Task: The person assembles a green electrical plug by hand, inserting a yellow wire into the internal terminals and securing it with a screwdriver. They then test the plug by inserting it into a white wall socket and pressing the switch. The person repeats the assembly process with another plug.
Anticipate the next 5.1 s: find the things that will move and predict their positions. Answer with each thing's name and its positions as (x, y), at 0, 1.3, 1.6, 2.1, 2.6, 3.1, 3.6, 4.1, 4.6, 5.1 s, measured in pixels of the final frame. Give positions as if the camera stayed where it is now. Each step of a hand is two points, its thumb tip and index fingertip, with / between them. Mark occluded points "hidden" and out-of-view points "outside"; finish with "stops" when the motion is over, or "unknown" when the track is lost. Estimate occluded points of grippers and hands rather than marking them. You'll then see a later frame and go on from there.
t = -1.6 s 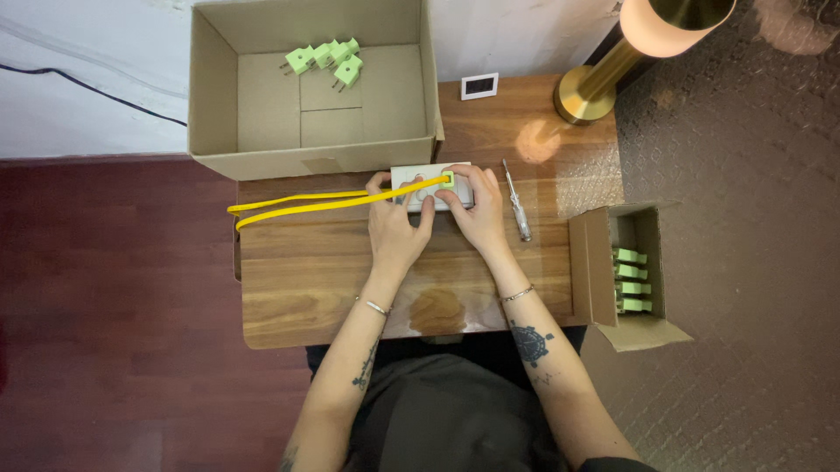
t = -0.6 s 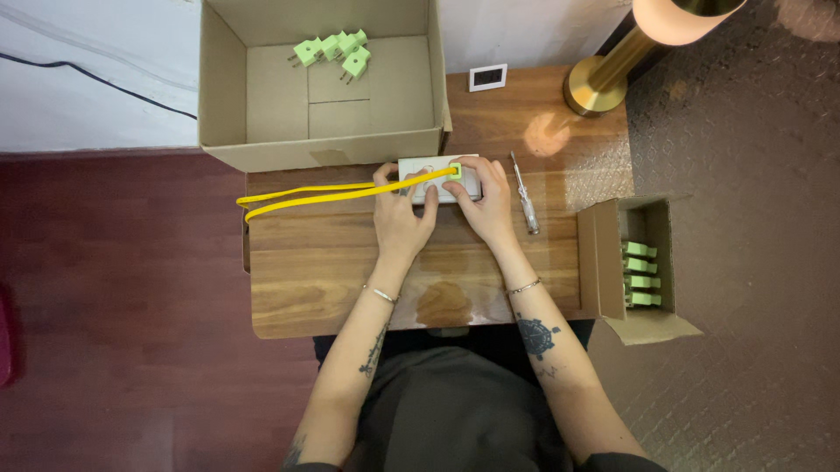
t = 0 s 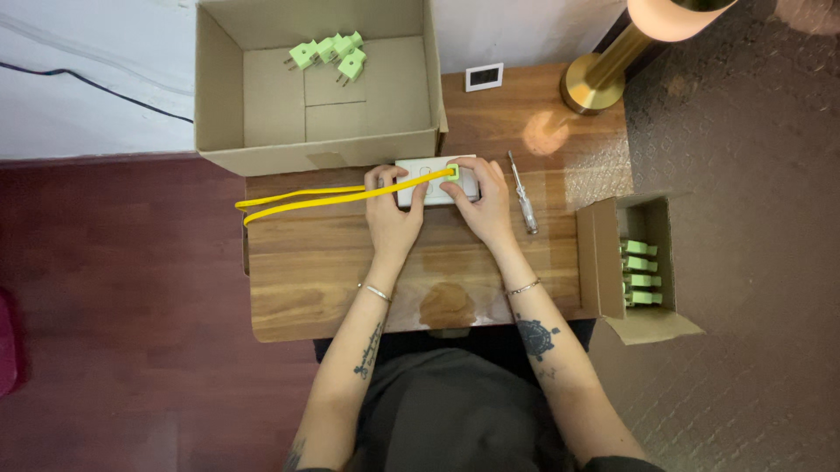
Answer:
left hand: (425, 182)/(405, 176) (437, 195)/(417, 169) (444, 202)/(425, 169) stops

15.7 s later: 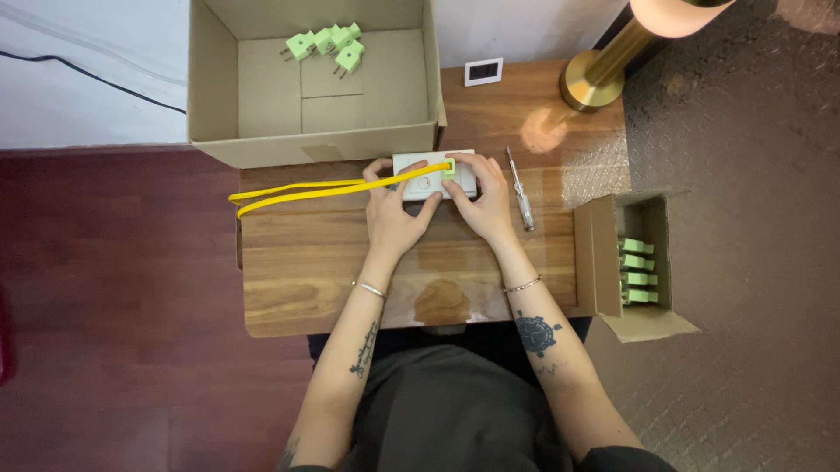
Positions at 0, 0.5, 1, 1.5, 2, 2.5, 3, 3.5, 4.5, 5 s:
left hand: (442, 195)/(425, 163) (439, 194)/(424, 169) (437, 193)/(423, 172) (438, 192)/(423, 174) (438, 191)/(425, 169) (423, 178)/(409, 157) (424, 177)/(404, 157) stops

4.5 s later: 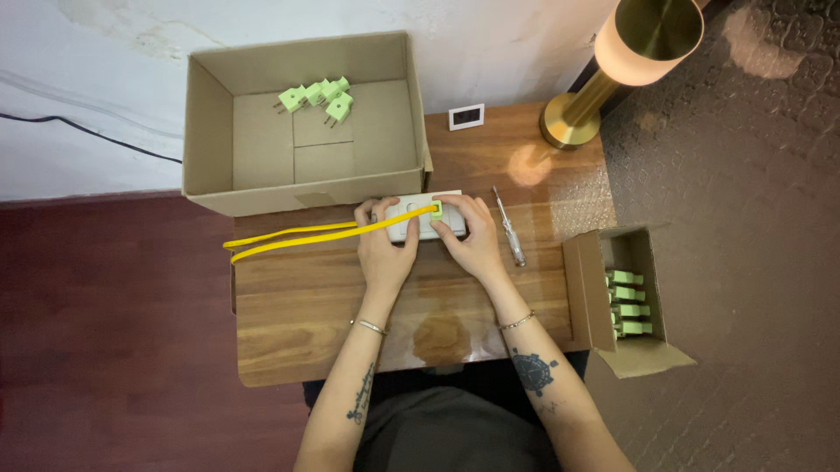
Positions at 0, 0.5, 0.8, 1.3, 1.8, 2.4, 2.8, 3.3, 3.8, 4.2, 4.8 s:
left hand: (416, 220)/(397, 203) (419, 220)/(399, 203) (420, 221)/(400, 203) (435, 231)/(412, 200) stops

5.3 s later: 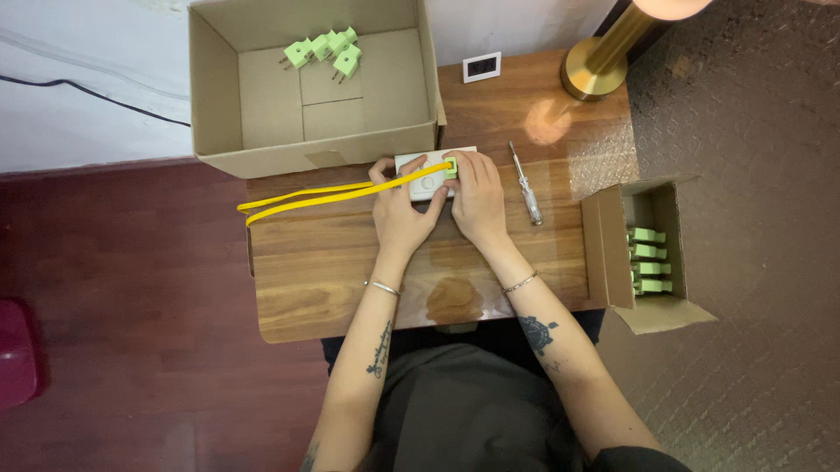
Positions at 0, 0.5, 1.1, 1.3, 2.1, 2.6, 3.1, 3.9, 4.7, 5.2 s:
green electrical plug: (450, 167) (451, 168) (450, 172) (453, 187) (465, 233) stops
yellow wire: (291, 205) (291, 205) (292, 209) (290, 217) (285, 224) stops
clear-handled screwdriver: (525, 186) (525, 186) (525, 186) (525, 186) (525, 186) (525, 186) (526, 187) (494, 219) (485, 216) (480, 219)
left hand: (449, 190)/(425, 158) (449, 190)/(425, 159) (449, 191)/(426, 160) (443, 191)/(424, 159) (462, 246)/(460, 224) (476, 242)/(463, 223) stops
right hand: (443, 178)/(448, 156) (445, 178)/(449, 157) (449, 181)/(449, 159) (450, 193)/(449, 171) (467, 243)/(465, 224) (512, 220)/(506, 207) (523, 201)/(543, 203) (480, 215)/(494, 209) (471, 212)/(489, 207) (469, 219)/(474, 212)

